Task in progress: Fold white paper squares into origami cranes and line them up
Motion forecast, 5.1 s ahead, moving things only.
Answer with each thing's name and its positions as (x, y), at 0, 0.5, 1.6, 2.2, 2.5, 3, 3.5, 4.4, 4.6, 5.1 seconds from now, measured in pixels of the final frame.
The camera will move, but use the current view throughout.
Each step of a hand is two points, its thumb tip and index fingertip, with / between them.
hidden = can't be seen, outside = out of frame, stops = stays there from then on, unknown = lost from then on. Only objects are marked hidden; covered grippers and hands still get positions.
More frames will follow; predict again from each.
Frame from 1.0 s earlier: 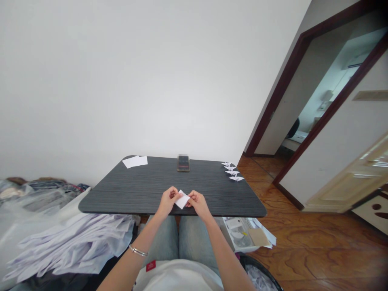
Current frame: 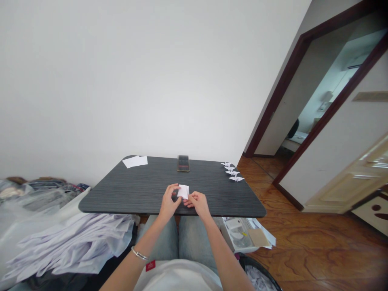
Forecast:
right hand: (187, 195)/(188, 198) (185, 198)/(184, 199) (187, 198)/(187, 198) (185, 198)/(185, 190) (188, 191)/(187, 188) (182, 197)/(183, 189) (181, 202)/(181, 192) stops

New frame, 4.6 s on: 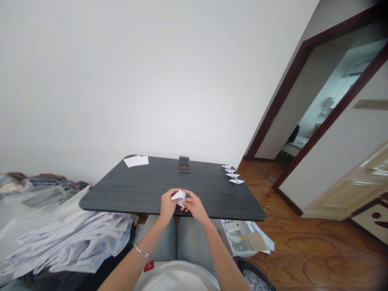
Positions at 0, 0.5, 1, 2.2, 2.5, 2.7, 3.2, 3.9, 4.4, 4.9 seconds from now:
left hand: (177, 197)/(181, 191) (178, 197)/(182, 190) (185, 198)/(184, 186) (182, 195)/(184, 189) stops
right hand: (182, 202)/(182, 191) (182, 202)/(182, 192) (186, 198)/(189, 187) (186, 199)/(184, 193) (186, 198)/(185, 192) (185, 198)/(186, 191) (185, 198)/(184, 193) (188, 196)/(187, 192) stops

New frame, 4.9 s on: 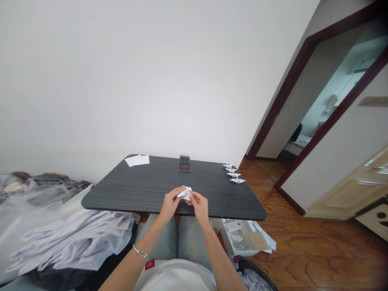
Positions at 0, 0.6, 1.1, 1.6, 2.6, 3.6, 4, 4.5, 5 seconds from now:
right hand: (190, 195)/(188, 191) (190, 194)/(188, 191) (190, 196)/(188, 192) (191, 195)/(189, 191) (190, 196)/(188, 197) (187, 199)/(186, 196) stops

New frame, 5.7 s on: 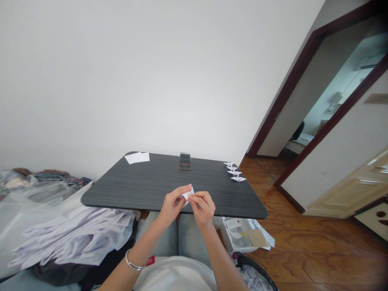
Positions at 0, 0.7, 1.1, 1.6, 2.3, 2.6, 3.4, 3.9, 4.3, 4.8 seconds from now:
partly folded white origami paper: (188, 196) (190, 199) (190, 203) (190, 205) (190, 204) (189, 204) (187, 200) (193, 196) stops
left hand: (187, 198)/(192, 190) (191, 199)/(196, 190) (188, 197)/(194, 193) (186, 200)/(195, 195) (182, 201)/(194, 194) (183, 202)/(193, 193) (183, 194)/(187, 188) (188, 202)/(192, 191) (193, 209)/(196, 207) (192, 211)/(199, 208)
right hand: (190, 198)/(188, 198) (194, 199)/(191, 197) (198, 199)/(194, 199) (195, 200)/(195, 199) (195, 202)/(195, 203) (193, 204)/(192, 204) (194, 194)/(197, 188) (195, 195)/(195, 185) stops

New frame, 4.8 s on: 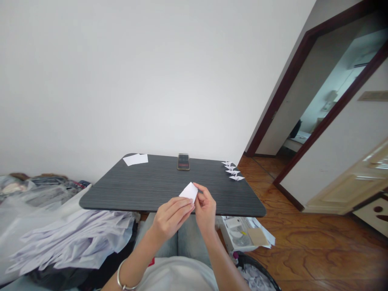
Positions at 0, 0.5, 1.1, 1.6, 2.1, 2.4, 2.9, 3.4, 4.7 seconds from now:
partly folded white origami paper: (189, 193) (188, 194) (189, 196) (187, 200) (184, 199) (184, 197) (182, 194) (179, 192) (186, 207)
left hand: (189, 211)/(196, 207) (188, 215)/(195, 210) (179, 201)/(182, 196) (185, 208)/(186, 196) (186, 199)/(188, 191) (184, 195)/(185, 188) (182, 196)/(186, 188) (181, 194)/(176, 179) (186, 203)/(192, 199)
right hand: (193, 195)/(192, 185) (192, 195)/(191, 187) (190, 196)/(190, 186) (187, 199)/(185, 189) (186, 198)/(192, 194) (187, 195)/(186, 198) (185, 198)/(189, 193) (188, 197)/(189, 193) (191, 199)/(186, 200)

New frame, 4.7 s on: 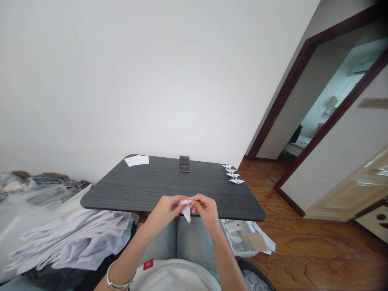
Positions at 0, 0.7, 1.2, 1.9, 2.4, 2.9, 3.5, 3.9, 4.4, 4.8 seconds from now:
partly folded white origami paper: (186, 208) (185, 203) (184, 199) (184, 194) (183, 192) (185, 191) (185, 195) (185, 196) (186, 200) (186, 201)
left hand: (187, 204)/(192, 200) (183, 201)/(188, 194) (182, 197)/(186, 193) (179, 200)/(187, 194) (179, 199)/(187, 193) (186, 197)/(183, 197) (190, 200)/(184, 191) (188, 198)/(185, 192) (186, 197)/(185, 197) (185, 196)/(186, 196)
right hand: (192, 201)/(187, 201) (191, 204)/(188, 201) (192, 205)/(188, 208) (189, 201)/(187, 209) (189, 199)/(190, 200) (193, 194)/(194, 194) (195, 194)/(197, 192) (192, 195)/(192, 192) (190, 196)/(188, 197) (188, 197)/(186, 202)

